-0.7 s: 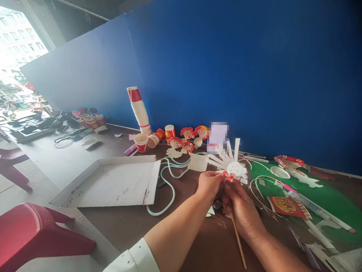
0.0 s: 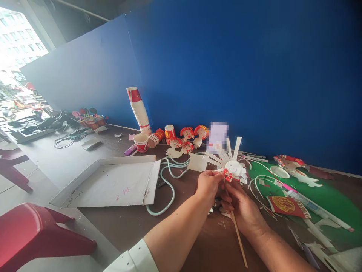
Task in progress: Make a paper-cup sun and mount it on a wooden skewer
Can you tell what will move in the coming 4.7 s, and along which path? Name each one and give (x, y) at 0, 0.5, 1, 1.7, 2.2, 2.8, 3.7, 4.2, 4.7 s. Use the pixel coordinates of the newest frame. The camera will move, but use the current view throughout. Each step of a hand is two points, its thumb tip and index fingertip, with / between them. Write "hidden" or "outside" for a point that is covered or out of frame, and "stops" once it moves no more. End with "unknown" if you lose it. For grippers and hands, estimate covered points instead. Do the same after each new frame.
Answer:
white and red paper-cup sun: (232, 168) (231, 168) (231, 168) (238, 165) (242, 165) (235, 170) (245, 174) stops
wooden skewer: (236, 224) (237, 224) (237, 224) (244, 219) (244, 217) (238, 225) (235, 223) (235, 223) (238, 220)
left hand: (228, 169)/(222, 176) (227, 171)/(219, 177) (227, 170)/(221, 176) (213, 166)/(214, 174) (220, 171)/(217, 172) (216, 171)/(214, 172) (222, 172)/(221, 173) (221, 173)/(218, 175) (223, 175)/(221, 177)
right hand: (226, 183)/(224, 178) (226, 183)/(224, 179) (225, 184)/(224, 179) (234, 183)/(236, 178) (237, 183)/(239, 178) (226, 186)/(226, 181) (225, 186)/(227, 177) stops

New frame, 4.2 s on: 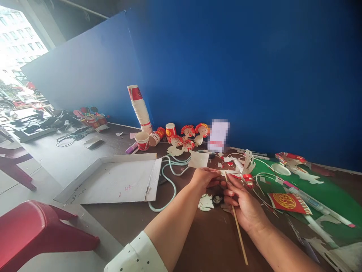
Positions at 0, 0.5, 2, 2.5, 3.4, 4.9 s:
wooden skewer: (236, 218) (239, 216) (241, 219) (241, 220) (240, 223) (241, 224)
right hand: (226, 183)/(227, 173) (225, 184)/(226, 175) (225, 181)/(221, 175) (224, 184)/(224, 172) (222, 184)/(220, 179) (222, 184)/(219, 177)

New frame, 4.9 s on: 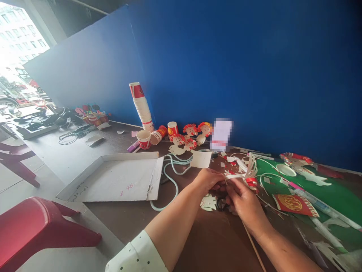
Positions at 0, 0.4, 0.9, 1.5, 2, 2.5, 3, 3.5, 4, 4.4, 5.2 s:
white and red paper-cup sun: (249, 174) (250, 173) (250, 171) (248, 171) (248, 171) (251, 172) (250, 173) (247, 171) (251, 171) (251, 166) (247, 170)

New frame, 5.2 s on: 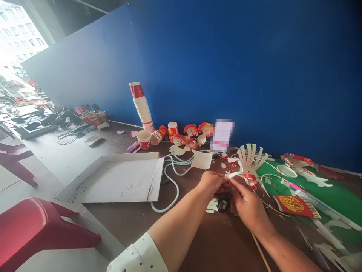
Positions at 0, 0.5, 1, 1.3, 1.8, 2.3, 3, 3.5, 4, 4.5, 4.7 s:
wooden skewer: (248, 225) (245, 226) (243, 222) (245, 220) (247, 222) (247, 221) (246, 220) (243, 220) (243, 219) (243, 220) (245, 221)
left hand: (229, 178)/(229, 178) (230, 177)/(227, 178) (230, 174)/(225, 176) (230, 174)/(228, 178) (230, 175)/(227, 179) (230, 173)/(227, 179) (232, 173)/(227, 180) (229, 176)/(228, 181) (232, 172)/(224, 178) stops

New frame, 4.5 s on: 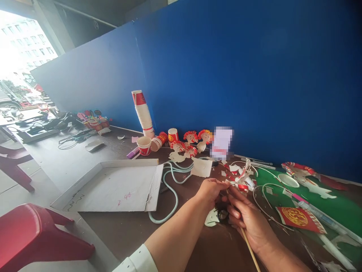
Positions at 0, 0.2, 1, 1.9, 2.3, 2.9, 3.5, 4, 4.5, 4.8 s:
wooden skewer: (244, 233) (246, 235) (247, 235) (246, 237) (248, 236) (247, 234) (251, 236) (251, 237) (246, 236) (246, 237)
left hand: (232, 181)/(223, 185) (232, 180)/(224, 185) (233, 184)/(231, 188) (232, 183)/(224, 186) (234, 182)/(227, 188) (234, 183)/(232, 189) (233, 183)/(232, 187) (235, 184)/(233, 187) (234, 183)/(231, 191) (235, 182)/(228, 190)

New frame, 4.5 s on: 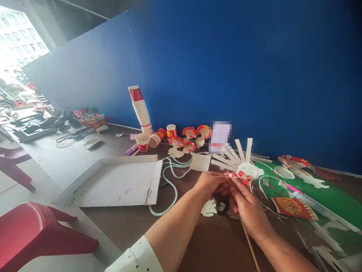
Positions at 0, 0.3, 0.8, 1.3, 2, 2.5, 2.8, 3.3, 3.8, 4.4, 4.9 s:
white and red paper-cup sun: (245, 171) (243, 173) (243, 174) (240, 174) (243, 174) (235, 171) (237, 171) (239, 174) (236, 174) (238, 172) (234, 174)
right hand: (229, 184)/(227, 175) (228, 186)/(228, 175) (229, 184)/(229, 174) (228, 185)/(225, 177) (229, 185)/(226, 178) (229, 186)/(228, 194) (229, 187)/(226, 190) (227, 186)/(224, 194) (229, 186)/(229, 195) (230, 186)/(232, 190) (230, 185)/(231, 194)

